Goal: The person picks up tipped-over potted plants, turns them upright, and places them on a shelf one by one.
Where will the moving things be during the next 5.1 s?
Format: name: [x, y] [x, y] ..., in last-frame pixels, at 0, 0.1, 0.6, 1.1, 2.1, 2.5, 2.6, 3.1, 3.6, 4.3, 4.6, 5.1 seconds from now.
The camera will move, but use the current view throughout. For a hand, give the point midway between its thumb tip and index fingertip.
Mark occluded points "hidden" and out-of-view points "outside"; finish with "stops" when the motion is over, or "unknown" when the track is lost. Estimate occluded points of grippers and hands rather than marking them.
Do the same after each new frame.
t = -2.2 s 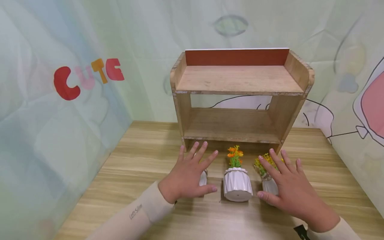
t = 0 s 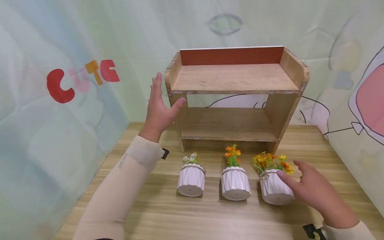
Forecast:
white pot with wide spray of yellow and orange flowers: [275, 179] [275, 179] [275, 179] [275, 179] [274, 177] [274, 178] [274, 178] [276, 172] [278, 167] [273, 169] [274, 170] [275, 172]
left hand: [166, 85] [165, 84] [164, 79] [166, 77] [168, 80] stops
right hand: [278, 165] [280, 167] [275, 178] [272, 178] [267, 179] [267, 180] [268, 180] [272, 173] [272, 169] [266, 172] [266, 173] [267, 175]

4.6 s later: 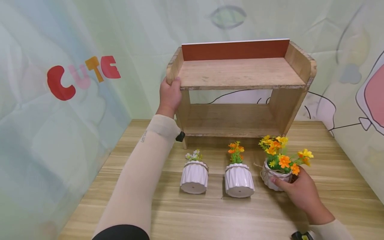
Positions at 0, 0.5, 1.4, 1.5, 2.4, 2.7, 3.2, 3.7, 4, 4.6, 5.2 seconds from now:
white pot with wide spray of yellow and orange flowers: [280, 168] [281, 170] [282, 170] [282, 170] [281, 169] [281, 169] [283, 162] [286, 150] [289, 141] [292, 123] [296, 102]
right hand: [270, 170] [271, 172] [273, 169] [273, 168] [271, 170] [271, 169] [273, 162] [277, 148] [280, 136] [282, 118] [285, 95]

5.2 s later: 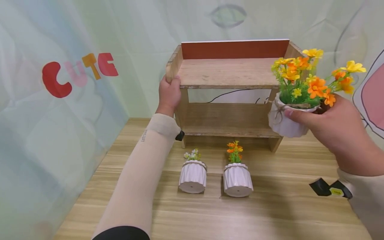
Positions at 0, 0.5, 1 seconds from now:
white pot with wide spray of yellow and orange flowers: [296, 102] [302, 74] [301, 59]
right hand: [285, 96] [291, 74] [291, 61]

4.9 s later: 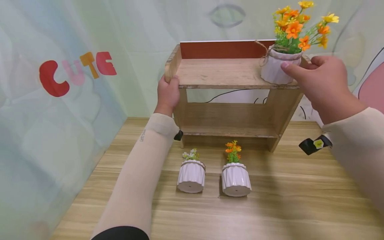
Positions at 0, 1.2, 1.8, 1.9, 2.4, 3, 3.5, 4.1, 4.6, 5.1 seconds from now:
right hand: [291, 62] [248, 119] [239, 139] [239, 143] [233, 158] [229, 165] [226, 169] [225, 170] [223, 166] [223, 166]

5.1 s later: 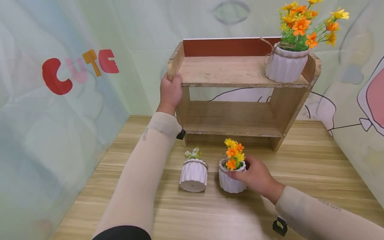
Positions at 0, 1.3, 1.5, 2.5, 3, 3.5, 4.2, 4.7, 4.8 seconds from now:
white pot with compact orange and yellow flowers: [233, 169] [237, 174] [236, 174] [237, 175] [235, 171] [237, 160] [240, 142] [242, 124] [244, 117]
right hand: [225, 166] [234, 170] [234, 171] [230, 169] [229, 166] unknown

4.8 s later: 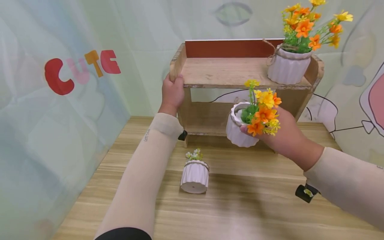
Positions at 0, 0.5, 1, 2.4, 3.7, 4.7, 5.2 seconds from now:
white pot with compact orange and yellow flowers: [247, 119] [253, 97] [257, 75] [253, 55] [247, 56] stops
right hand: [238, 118] [242, 96] [249, 73] [247, 50] [243, 49] [246, 57] [242, 74]

